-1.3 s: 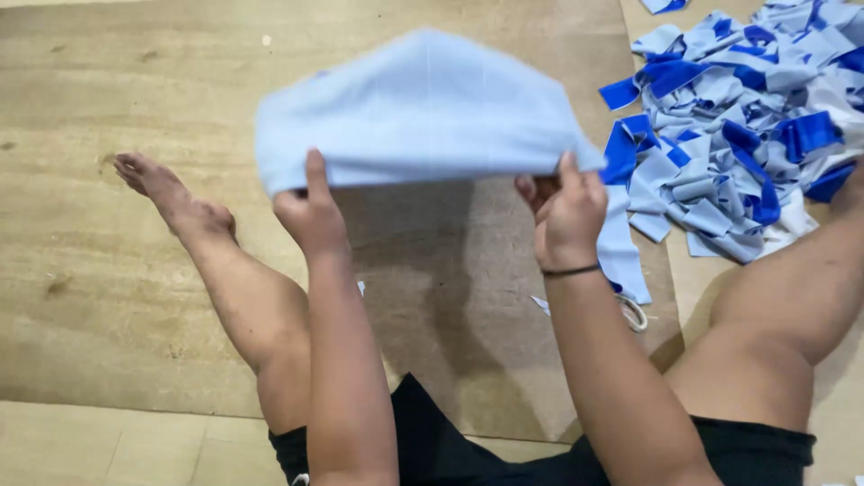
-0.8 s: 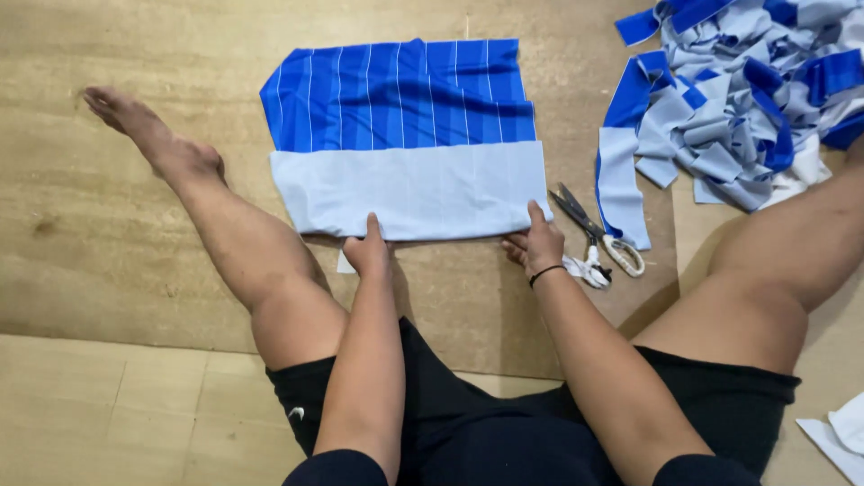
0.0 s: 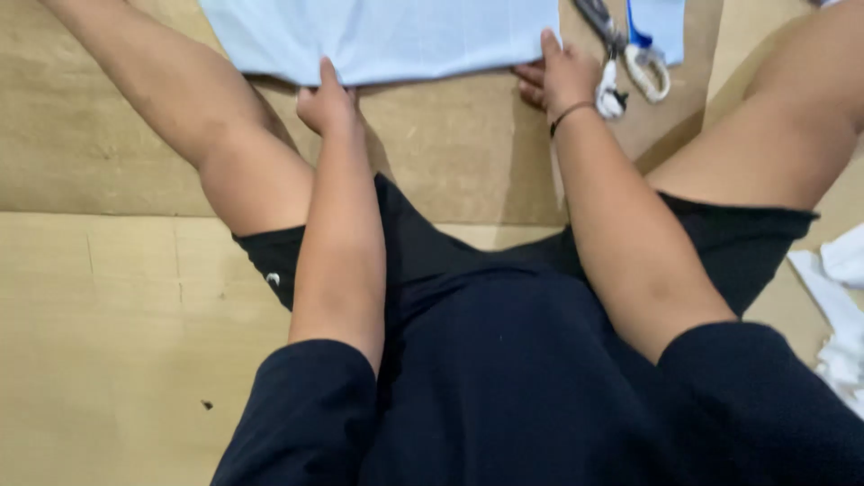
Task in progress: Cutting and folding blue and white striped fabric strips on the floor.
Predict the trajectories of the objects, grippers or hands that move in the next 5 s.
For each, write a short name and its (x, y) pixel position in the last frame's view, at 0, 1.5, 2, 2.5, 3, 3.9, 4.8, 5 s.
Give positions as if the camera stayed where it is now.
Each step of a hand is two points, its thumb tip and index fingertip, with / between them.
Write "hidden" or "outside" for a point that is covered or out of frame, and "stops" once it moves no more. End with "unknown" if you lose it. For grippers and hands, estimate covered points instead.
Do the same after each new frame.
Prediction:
blue striped fabric panel: (391, 30) outside outside outside outside outside outside outside
left hand: (327, 62)/(330, 77) (370, 59)/(358, 31) (377, 40)/(374, 40) outside outside (432, 3)/outside (473, 70)/(448, 17) (475, 71)/(449, 19)
right hand: (550, 42)/(541, 57) (538, 80)/(560, 74) (535, 48)/(544, 41) outside outside outside (486, 127)/(520, 60) (488, 125)/(521, 60)

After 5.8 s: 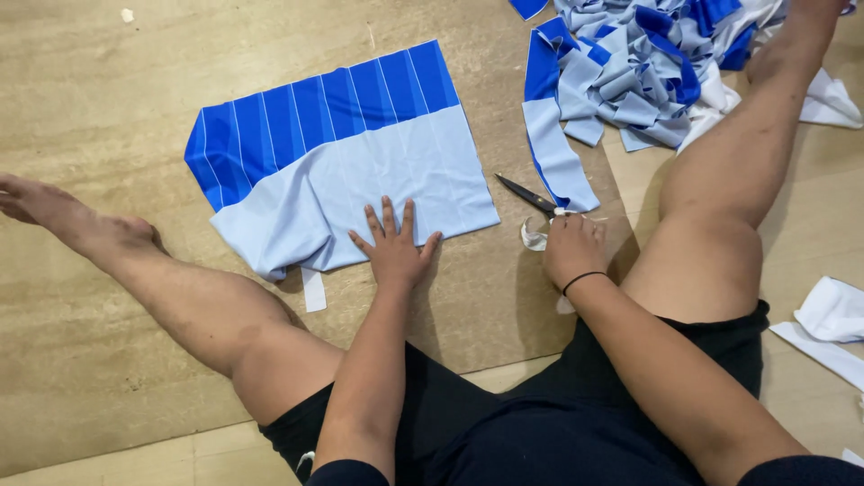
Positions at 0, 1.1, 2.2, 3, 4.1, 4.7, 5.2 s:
blue striped fabric panel: (344, 159) (339, 152) (326, 158) (330, 156) (327, 159) (324, 156) (315, 163)
scissors with white wrapped handles: (551, 211) (515, 246) (447, 270) (440, 258) (423, 204) (421, 170) (413, 158)
right hand: (560, 234)/(568, 214) (544, 253)/(531, 272) (452, 285)/(478, 312) (442, 276)/(472, 301) (429, 221)/(461, 242) (423, 186)/(457, 211) (415, 173)/(453, 191)

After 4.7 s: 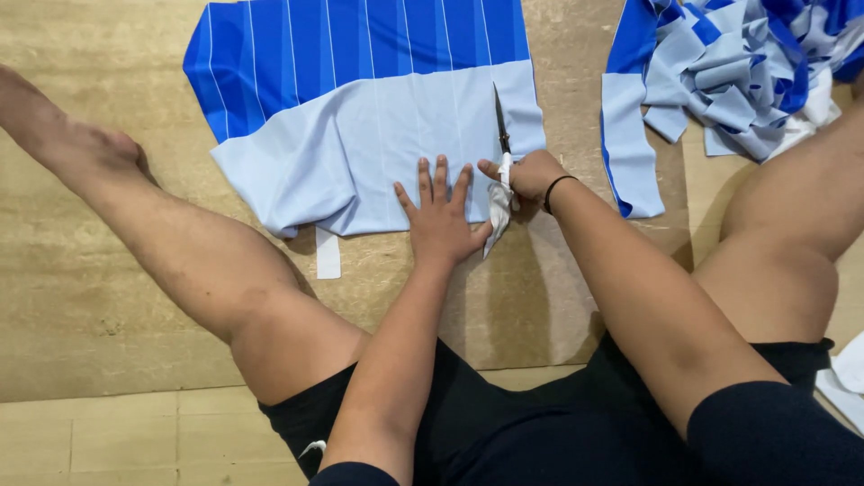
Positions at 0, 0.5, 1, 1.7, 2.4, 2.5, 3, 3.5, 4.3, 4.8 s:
blue striped fabric panel: (371, 108) (360, 115) (365, 113) (363, 123) (361, 121) (361, 123) (360, 118) (366, 134) (380, 129) (380, 120)
scissors with white wrapped handles: (505, 151) (497, 136) (497, 102) (491, 74) (489, 38) (491, 45) (531, 30) (581, 80) (628, 198) (627, 198)
two-tone blue fabric strip: (527, 115) (527, 115) (527, 115) (527, 115) (527, 115) (527, 115) outside (677, 26) (674, 35) (674, 35)
left hand: (491, 224)/(466, 166) (491, 226)/(464, 169) (499, 226)/(465, 171) (501, 232)/(464, 177) (502, 234)/(466, 179) (500, 234)/(466, 177) (496, 226)/(463, 170) (495, 241)/(461, 187) (497, 221)/(479, 194) (497, 211)/(494, 224)
right hand: (480, 161)/(508, 193) (472, 144)/(506, 170) (474, 115)/(502, 147) (466, 91)/(497, 123) (467, 67)/(495, 92) (470, 59)/(494, 80) (500, 54)/(528, 82) (552, 90)/(575, 121) (616, 223)/(622, 217) (505, 204)/(526, 209)

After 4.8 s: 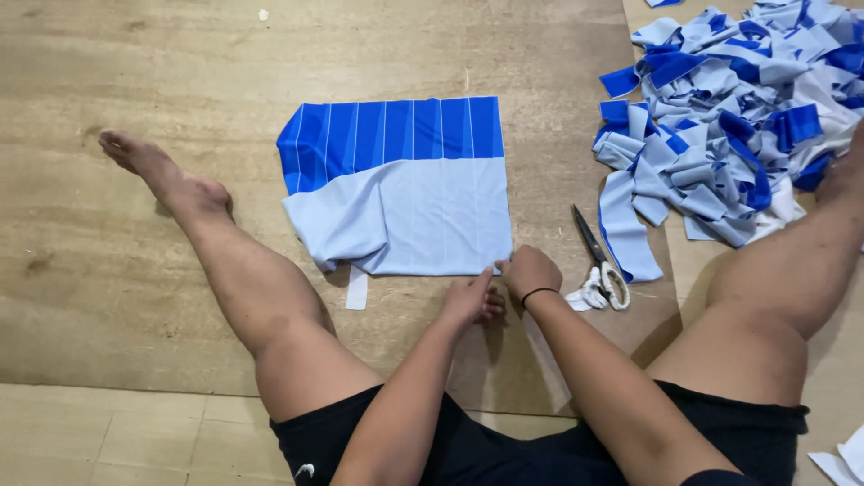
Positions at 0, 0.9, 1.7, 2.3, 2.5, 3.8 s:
blue striped fabric panel: (398, 186) (478, 95) (389, 173) (392, 174) (394, 178) (402, 173)
left hand: (491, 270)/(490, 284) (327, 45)/(339, 48) (368, 247)/(353, 253) (371, 252)/(339, 261) (368, 256)/(338, 262) (488, 259)/(481, 246)
right hand: (498, 263)/(518, 271) outside (523, 227)/(538, 227) (517, 235)/(532, 233) (519, 236)/(534, 235) (513, 267)/(520, 250)

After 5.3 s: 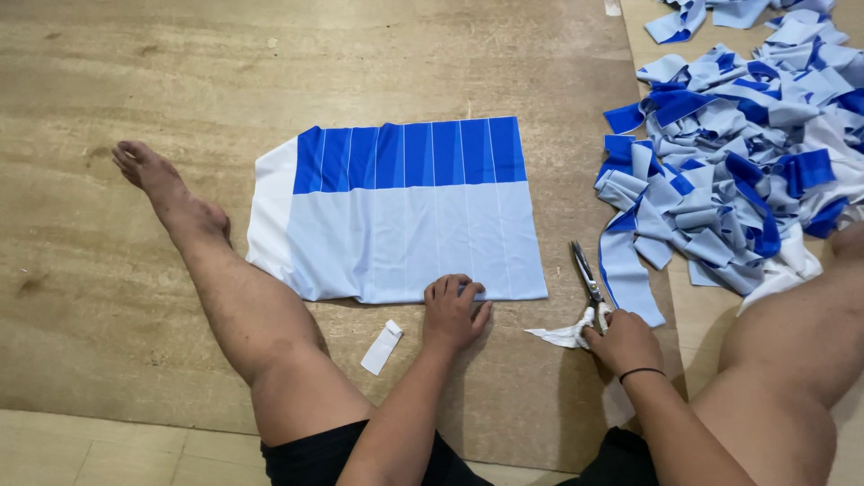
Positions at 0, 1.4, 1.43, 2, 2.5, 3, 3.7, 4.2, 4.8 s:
scissors with white wrapped handles: (594, 297) (532, 364) (535, 368) (527, 357) (525, 349) (523, 318) (522, 291) (517, 277) (514, 241)
left hand: (488, 306)/(480, 291) (493, 309)/(484, 295) (493, 308)/(484, 295) (504, 317)/(498, 300) (505, 319)/(506, 307) (506, 326)/(507, 309) (505, 323)/(505, 311) stops
right hand: (586, 332)/(609, 326) (520, 390)/(521, 393) (520, 391)/(523, 396) (513, 368)/(529, 400) (505, 355)/(528, 388) (505, 328)/(528, 361) (504, 300)/(526, 328) (500, 284)/(524, 309) (497, 251)/(518, 278)

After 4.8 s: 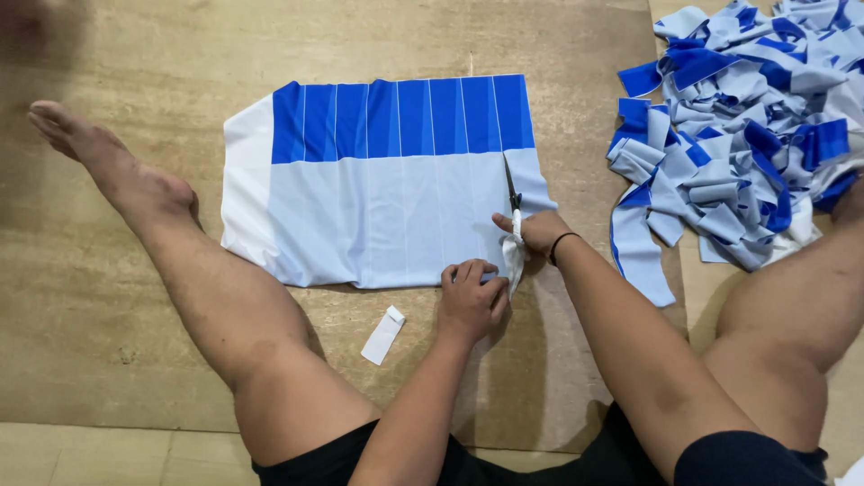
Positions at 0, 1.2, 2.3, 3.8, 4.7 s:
scissors with white wrapped handles: (516, 209) (503, 167) (498, 134) (564, 246) (559, 253)
left hand: (505, 295)/(505, 287) (503, 291)/(500, 286) (506, 297)/(503, 293) (467, 274)/(456, 256) (470, 281)/(458, 264)
right hand: (494, 219)/(513, 246) (481, 169)/(505, 193) (474, 137)/(498, 160) (547, 267)/(572, 271) (551, 271)/(567, 277)

